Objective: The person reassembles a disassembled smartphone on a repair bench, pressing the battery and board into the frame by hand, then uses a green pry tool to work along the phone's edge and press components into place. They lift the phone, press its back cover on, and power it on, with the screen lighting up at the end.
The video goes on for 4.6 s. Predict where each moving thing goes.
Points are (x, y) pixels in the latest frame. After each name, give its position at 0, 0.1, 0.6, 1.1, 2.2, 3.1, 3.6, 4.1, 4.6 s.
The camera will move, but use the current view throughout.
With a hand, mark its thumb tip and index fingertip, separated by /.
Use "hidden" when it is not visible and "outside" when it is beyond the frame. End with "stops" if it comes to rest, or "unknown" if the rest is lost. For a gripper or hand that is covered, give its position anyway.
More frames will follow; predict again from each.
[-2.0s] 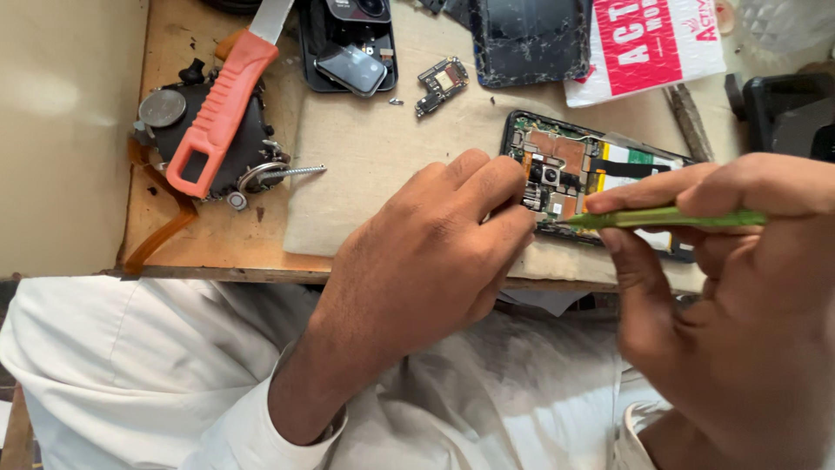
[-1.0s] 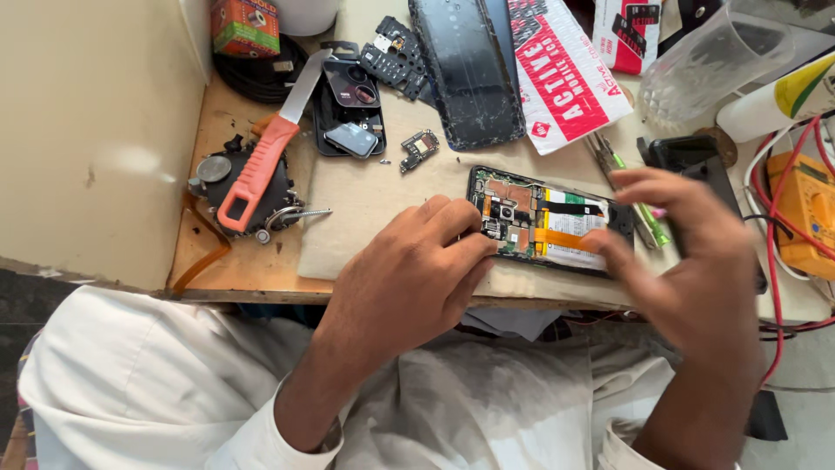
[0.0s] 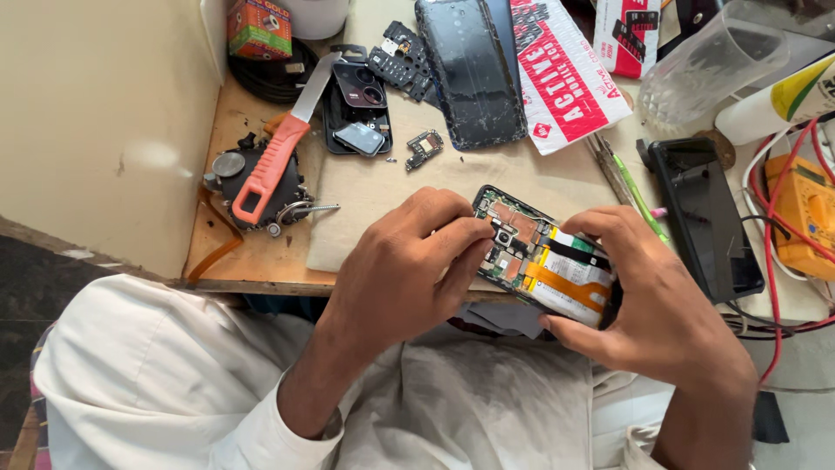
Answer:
opened smartphone with exposed battery: (541, 257) (543, 260) (541, 244) (561, 218) (555, 217) (550, 214) (549, 215) (563, 196) (621, 162)
left hand: (483, 247)/(481, 231) (483, 246)/(482, 229) (477, 239)/(471, 218) (547, 318)/(543, 248) (559, 333)/(568, 249) unknown
right hand: (553, 320)/(572, 225) (553, 323)/(568, 224) (552, 314)/(554, 229) (646, 219)/(573, 185) (623, 214)/(565, 183) (621, 210)/(562, 174) (620, 211)/(567, 179) (642, 179)/(558, 155) (671, 172)/(596, 136)

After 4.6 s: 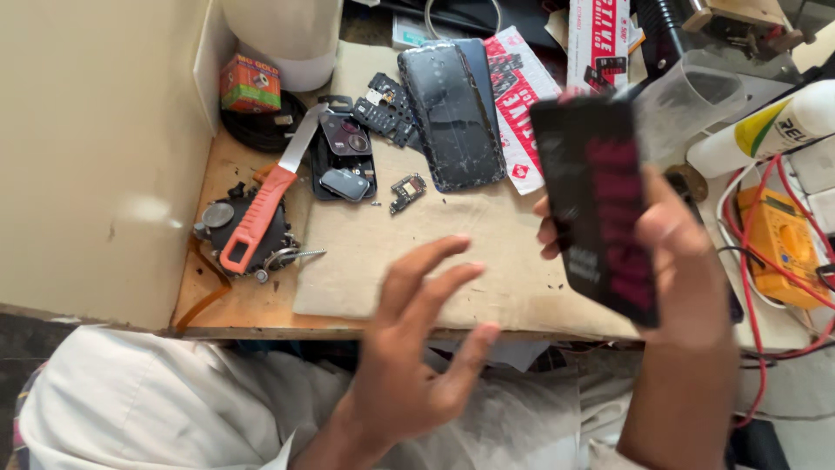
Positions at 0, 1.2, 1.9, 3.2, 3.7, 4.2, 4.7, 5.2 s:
opened smartphone with exposed battery: (596, 209) (470, 293) (463, 294) (495, 285) (492, 279) (492, 281) (492, 292) (491, 291)
left hand: (489, 325)/(473, 265) (417, 330)/(437, 298) (417, 326)/(435, 299) (473, 309)/(469, 275) (475, 299)/(475, 266) (475, 301)/(474, 268) (478, 316)/(474, 280) (478, 315)/(473, 277)
right hand: (641, 222)/(573, 182) (479, 335)/(489, 327) (488, 345)/(493, 332) (498, 293)/(509, 277) (497, 289)/(505, 277) (494, 291)/(504, 278) (497, 299)/(505, 292) (492, 299)/(503, 292)

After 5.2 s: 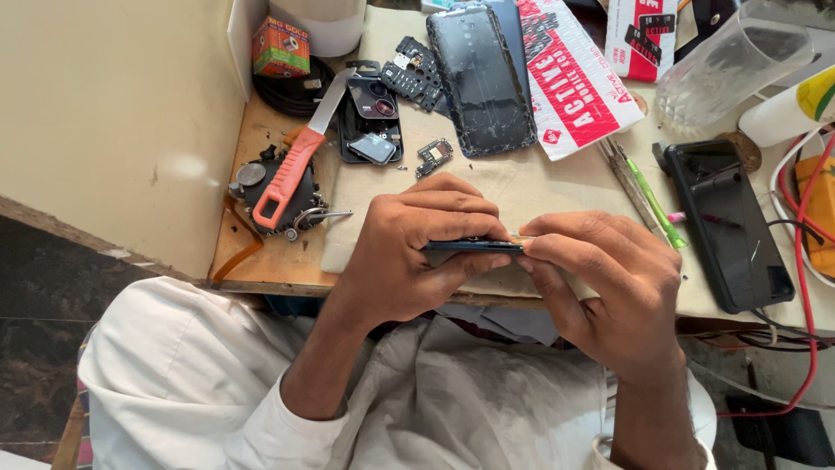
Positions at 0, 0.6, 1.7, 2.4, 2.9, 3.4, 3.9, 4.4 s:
opened smartphone with exposed battery: (519, 244) (524, 247) (510, 272) (513, 246) (514, 247) (518, 245) (515, 266) (527, 255)
green precision screwdriver: (648, 196) (648, 196) (648, 196) (648, 196) (663, 204) (661, 208) (551, 296) (584, 357)
left hand: (505, 269)/(501, 230) (508, 270)/(504, 233) (483, 318)/(492, 291) (491, 303)/(486, 274) (491, 302)/(486, 277) (486, 298)/(485, 272) (483, 303)/(480, 286) (497, 298)/(493, 275)
right hand: (520, 253)/(532, 243) (528, 258)/(534, 245) (529, 309)/(546, 287) (652, 246)/(682, 224) (681, 239)/(707, 230) (665, 255)/(673, 253) (537, 300)/(543, 298) (576, 292)/(582, 288)

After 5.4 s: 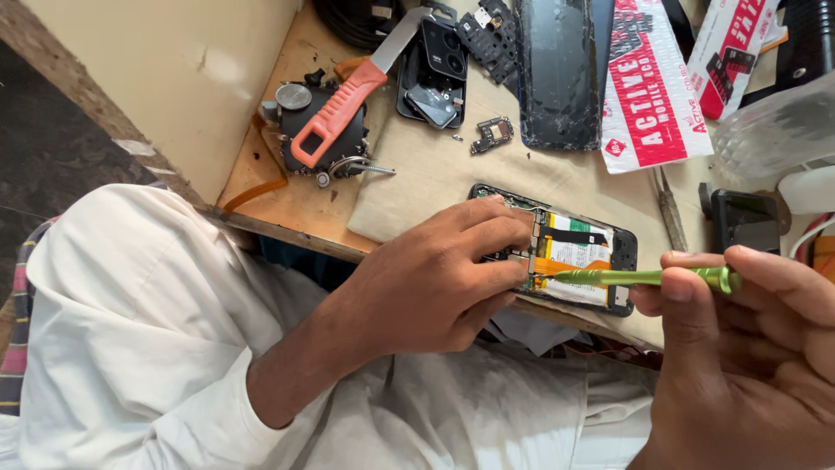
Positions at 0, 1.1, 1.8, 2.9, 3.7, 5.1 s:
green precision screwdriver: (637, 277) (629, 274) (623, 272) (604, 282) (591, 285) (570, 291)
left hand: (501, 294)/(516, 277) (496, 296)/(507, 280) (511, 289)/(524, 267) (500, 301)/(526, 245) (501, 301)/(525, 251) (498, 295)/(519, 254)
right hand: (681, 284)/(731, 271) (623, 273)/(658, 264) (619, 272)/(632, 233) (612, 281)/(626, 238) (602, 286)/(608, 247) (588, 295)/(588, 262)

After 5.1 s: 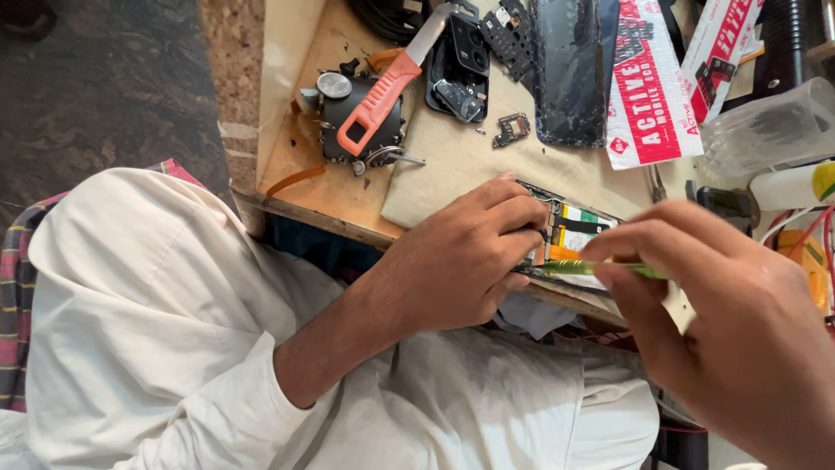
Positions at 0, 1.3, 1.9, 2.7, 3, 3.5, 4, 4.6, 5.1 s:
green precision screwdriver: (603, 269) (642, 277) (672, 297) (622, 315) (605, 310) (609, 312) (574, 284) (561, 248) (687, 245)
left hand: (514, 278)/(536, 241) (515, 287)/(537, 244) (538, 266)/(537, 253) (524, 239)/(539, 221) (519, 241)/(534, 226) (523, 250)/(530, 236) (531, 237)/(539, 217) (492, 176)/(494, 174) (484, 178)/(473, 170)
right hand: (603, 276)/(603, 247) (621, 290)/(632, 262) (656, 295)/(686, 283) (605, 323)/(616, 304) (594, 315)/(596, 301) (597, 319)/(602, 305) (573, 303)/(566, 286) (545, 264)/(539, 250) (673, 252)/(681, 251)

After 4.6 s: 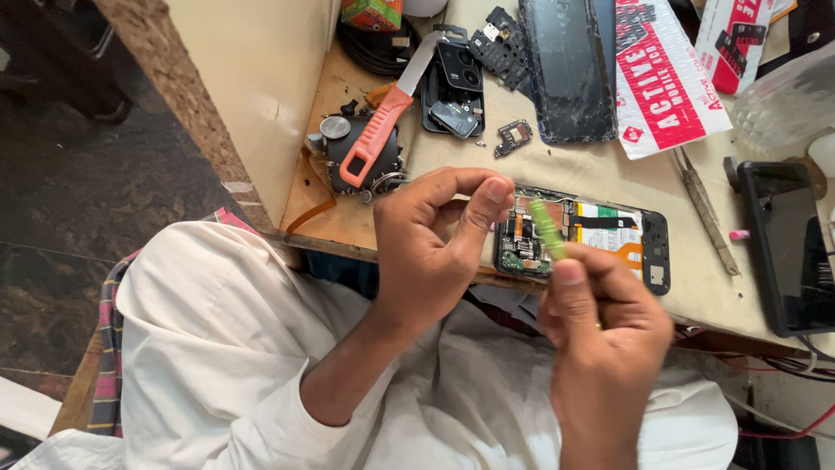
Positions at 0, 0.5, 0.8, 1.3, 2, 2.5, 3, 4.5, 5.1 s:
opened smartphone with exposed battery: (581, 239) (581, 239) (581, 239) (581, 242) (600, 225) (618, 204) (617, 206) (626, 199) (625, 201)
green precision screwdriver: (557, 251) (729, 228) (711, 235) (753, 234) stops
left hand: (500, 186)/(504, 183) (497, 188)/(485, 181) (475, 179)/(478, 161) (526, 297)/(551, 244) (575, 249)/(583, 209) (600, 214)/(602, 181) (602, 206)/(604, 177) (608, 192)/(606, 165) (607, 192)/(603, 165)
right hand: (569, 265)/(563, 251) (724, 236)/(734, 233) (700, 245)/(715, 239) (581, 294)/(606, 249) (630, 247)/(641, 219) (641, 218)/(651, 195) (642, 214)/(647, 190) (639, 229)/(654, 176) (639, 233)/(657, 182)

